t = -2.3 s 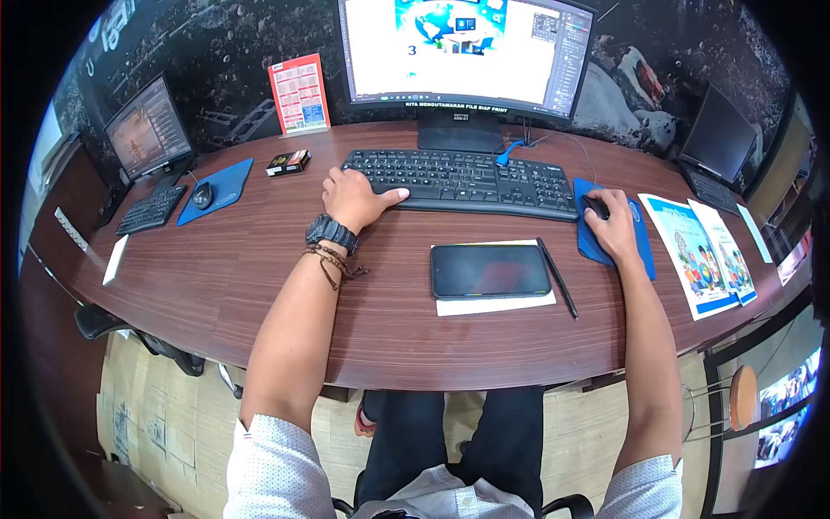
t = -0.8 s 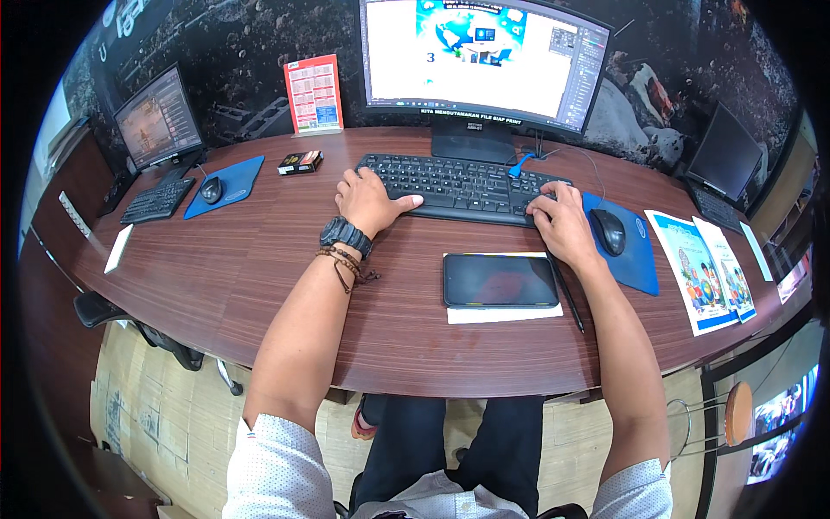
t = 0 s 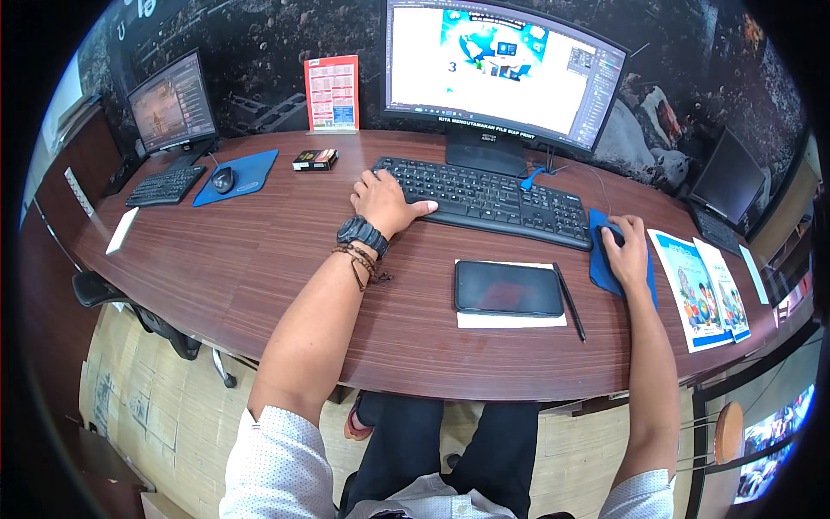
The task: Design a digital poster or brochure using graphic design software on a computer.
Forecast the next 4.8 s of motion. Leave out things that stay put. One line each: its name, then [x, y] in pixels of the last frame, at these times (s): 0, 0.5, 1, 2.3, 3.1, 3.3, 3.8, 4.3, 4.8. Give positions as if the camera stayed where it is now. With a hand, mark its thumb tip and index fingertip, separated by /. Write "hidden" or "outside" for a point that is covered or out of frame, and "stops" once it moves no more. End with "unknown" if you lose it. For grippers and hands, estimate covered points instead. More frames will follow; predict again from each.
right hand: [606, 231]/[609, 221] [603, 241]/[607, 225] [603, 242]/[607, 223] [549, 238]/[545, 225] [550, 239]/[544, 227] unknown

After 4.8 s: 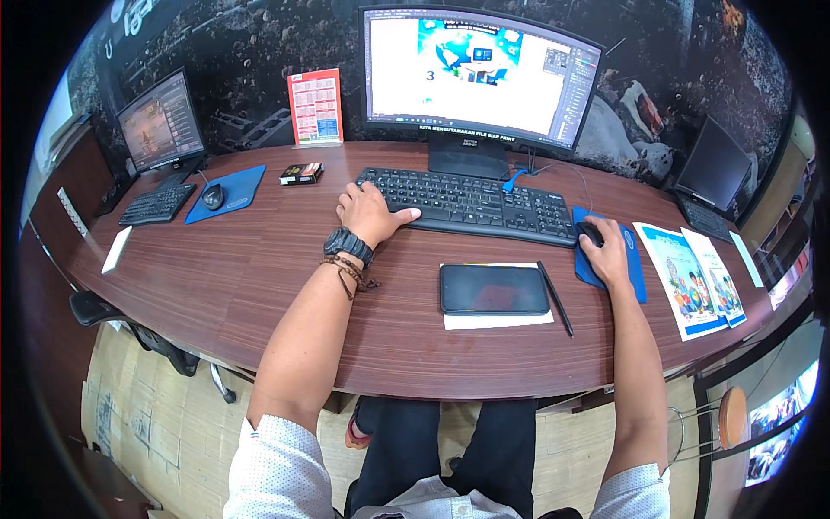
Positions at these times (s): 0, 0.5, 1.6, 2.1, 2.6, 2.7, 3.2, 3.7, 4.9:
right hand: [586, 237]/[588, 220] [585, 238]/[588, 223] [524, 218]/[525, 218] [527, 219]/[526, 212] [584, 236]/[588, 220] stops

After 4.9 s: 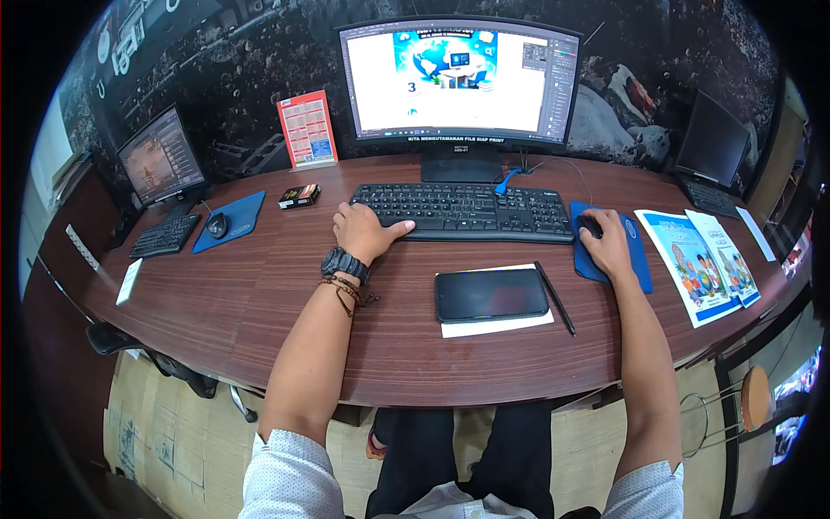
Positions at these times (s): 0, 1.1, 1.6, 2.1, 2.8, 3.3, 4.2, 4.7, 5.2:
left hand: [410, 226]/[359, 220] [411, 227]/[360, 220] [411, 226]/[361, 220] [411, 226]/[362, 223] [411, 226]/[361, 221] [414, 226]/[359, 207] [402, 218]/[365, 209] [380, 216]/[371, 212] [399, 214]/[362, 205]
right hand: [586, 231]/[588, 212] [586, 231]/[588, 216] [585, 231]/[588, 214] [586, 230]/[588, 213] [587, 230]/[588, 214] [507, 215]/[512, 204] [587, 231]/[591, 215] stops

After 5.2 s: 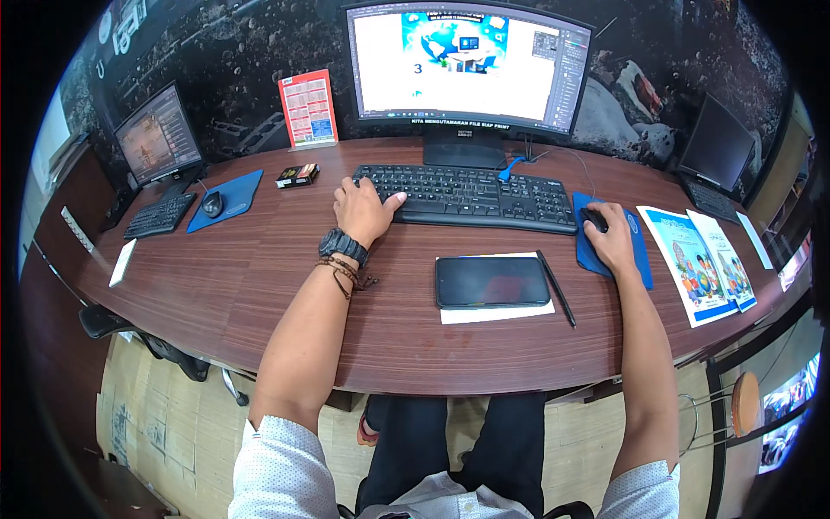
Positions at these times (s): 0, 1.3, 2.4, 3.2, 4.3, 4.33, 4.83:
left hand: [400, 196]/[362, 186] [409, 209]/[362, 204] [410, 209]/[363, 205] [408, 208]/[357, 190] [407, 209]/[361, 193] [407, 207]/[364, 191] [398, 199]/[384, 191]
right hand: [590, 225]/[592, 208] [591, 224]/[591, 209] [590, 224]/[592, 207] [518, 204]/[518, 191] [586, 223]/[592, 207] stops

